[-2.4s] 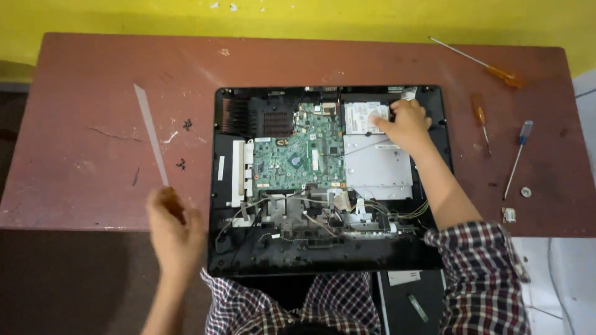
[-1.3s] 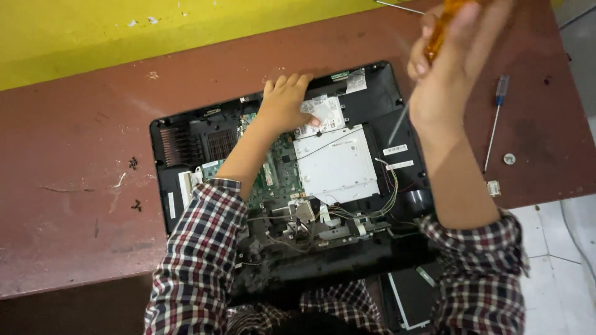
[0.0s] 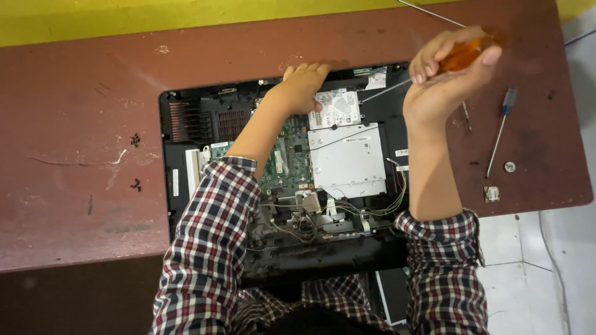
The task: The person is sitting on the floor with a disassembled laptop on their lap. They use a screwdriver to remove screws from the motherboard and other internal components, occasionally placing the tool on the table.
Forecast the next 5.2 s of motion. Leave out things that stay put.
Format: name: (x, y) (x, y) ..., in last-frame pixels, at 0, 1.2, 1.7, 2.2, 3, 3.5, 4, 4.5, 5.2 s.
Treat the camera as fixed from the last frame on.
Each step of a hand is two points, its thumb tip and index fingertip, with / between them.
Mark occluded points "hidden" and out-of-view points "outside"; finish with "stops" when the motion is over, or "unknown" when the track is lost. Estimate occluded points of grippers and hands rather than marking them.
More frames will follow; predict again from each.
long orange-handled screwdriver: (431, 71) (403, 64) (399, 65) (395, 69) (410, 68) (401, 71) (399, 73) (411, 62) (479, 73)
left hand: (320, 108)/(330, 68) (390, 92)/(376, 95) (381, 83)/(390, 87) (391, 93)/(374, 85) (397, 99)/(382, 83) (389, 99)/(375, 90) (387, 99)/(369, 89) (383, 97)/(377, 89) (379, 97)/(375, 91)
right hand: (496, 55)/(439, 60) (387, 71)/(410, 10) (431, 58)/outside (397, 53)/(441, 20) (429, 27)/outside (417, 42)/(459, 5) (407, 44)/(457, 2) (420, 40)/outside (509, 42)/(540, 51)

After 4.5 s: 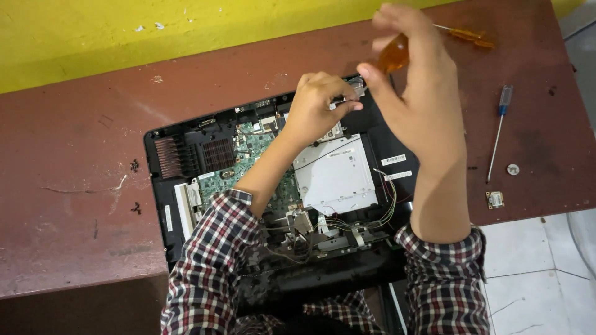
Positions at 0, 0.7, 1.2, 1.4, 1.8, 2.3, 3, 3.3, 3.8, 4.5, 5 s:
long orange-handled screwdriver: (374, 74) (434, 81) outside outside outside (450, 136) (398, 95) (394, 97) (393, 93) (354, 93) (361, 104)
open black laptop chassis: (280, 200) (280, 200) (280, 200) (280, 200) (280, 200) (295, 191) stops
small black screw: hidden hidden hidden hidden hidden hidden (342, 116) (342, 116) (340, 121) (332, 122) (336, 123)
left hand: (362, 108)/(354, 100) (360, 108)/(354, 102) (448, 151)/(452, 156) (457, 150)/(449, 150) (490, 116)/(497, 115) (308, 312)/(311, 278) (302, 298)/(311, 284) stops
right hand: (367, 57)/(386, 7) (455, 48)/(493, 51) outside outside outside (471, 125)/(512, 100) (416, 88)/(440, 59) (412, 83)/(430, 58) (408, 75)/(414, 50) (393, 63)/(363, 65) (358, 96)/(367, 60)

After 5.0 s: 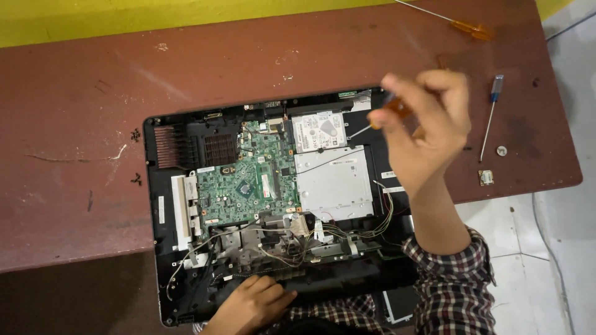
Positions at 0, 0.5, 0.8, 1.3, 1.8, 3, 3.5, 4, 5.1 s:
long orange-handled screwdriver: (376, 123) (374, 120) (374, 125) (380, 118) (374, 123) (387, 105) (403, 113) (393, 113) (406, 116)
right hand: (375, 115)/(387, 82) (396, 104)/(449, 54) (372, 114)/(384, 91) (422, 103)/(405, 70) (385, 113)/(388, 86) (354, 126)/(351, 126) (372, 128)/(359, 106) (358, 128)/(352, 125) (362, 130)/(355, 138)

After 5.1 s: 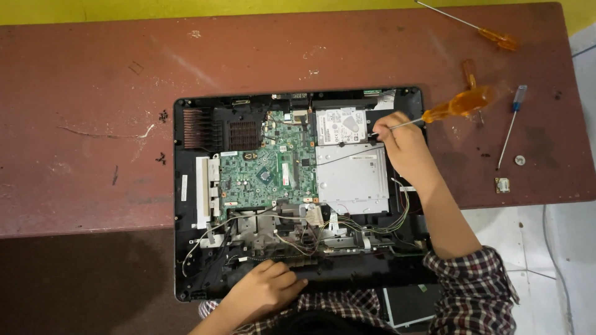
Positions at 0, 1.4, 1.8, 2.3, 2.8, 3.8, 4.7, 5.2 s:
long orange-handled screwdriver: (428, 116) (414, 114) (435, 110) (448, 117) (440, 117) (443, 118) (591, 153) (553, 132)
small black screw: (370, 135) (370, 136) (370, 135) (373, 132) (369, 135) (369, 135) (486, 147) hidden
left hand: (292, 285)/(305, 281) (356, 156)/(350, 128) (356, 155)/(351, 129) (356, 155)/(350, 130) (356, 156)/(350, 131) (357, 156)/(352, 131) (354, 156)/(349, 130) (352, 155)/(349, 129)
right hand: (383, 128)/(375, 135) (380, 128)/(376, 131) (389, 123)/(383, 130) (397, 124)/(390, 128) (393, 125)/(385, 130) (393, 125)/(387, 130) (524, 142)/(514, 147) (500, 141)/(502, 144)

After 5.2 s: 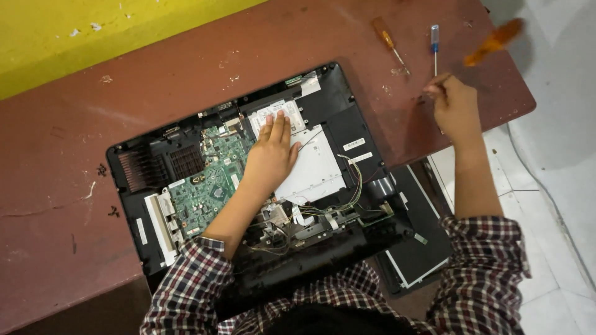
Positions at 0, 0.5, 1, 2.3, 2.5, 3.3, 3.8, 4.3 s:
long orange-handled screwdriver: (471, 61) (485, 40) (505, 44) (429, 36) (426, 37) (252, 168) (257, 190) (257, 190)
left hand: (299, 144)/(288, 120) (299, 144)/(287, 121) (299, 145)/(288, 120) (297, 143)/(286, 118) (285, 140)/(282, 131) (180, 162)/(186, 151) (271, 100)/(259, 82) (270, 97)/(264, 91)
right hand: (429, 85)/(432, 87) (438, 70)/(434, 75) (447, 73)/(439, 80) (435, 81)/(424, 97) (435, 83)/(434, 102) (314, 160)/(307, 161) (289, 126)/(300, 102) (285, 115)/(302, 103)

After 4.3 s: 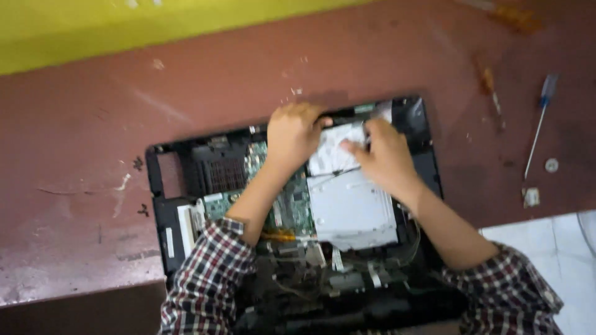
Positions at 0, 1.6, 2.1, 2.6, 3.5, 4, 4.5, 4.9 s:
long orange-handled screwdriver: (292, 237) (292, 237) (292, 237) (292, 237) (297, 232) (363, 227) (344, 233) (343, 246)
hard drive with white label: (336, 149) (425, 270) (430, 249) hidden hidden hidden hidden hidden
open black laptop chassis: (298, 223) (298, 223) (298, 223) (298, 223) (311, 218) (305, 216) stops
right hand: (343, 149)/(364, 138) (424, 277)/(421, 277) (414, 267)/(418, 264) (507, 273)/(514, 269) (271, 248)/(257, 244) (424, 272)/(431, 214) (382, 255)/(387, 218) (383, 281)/(366, 253)

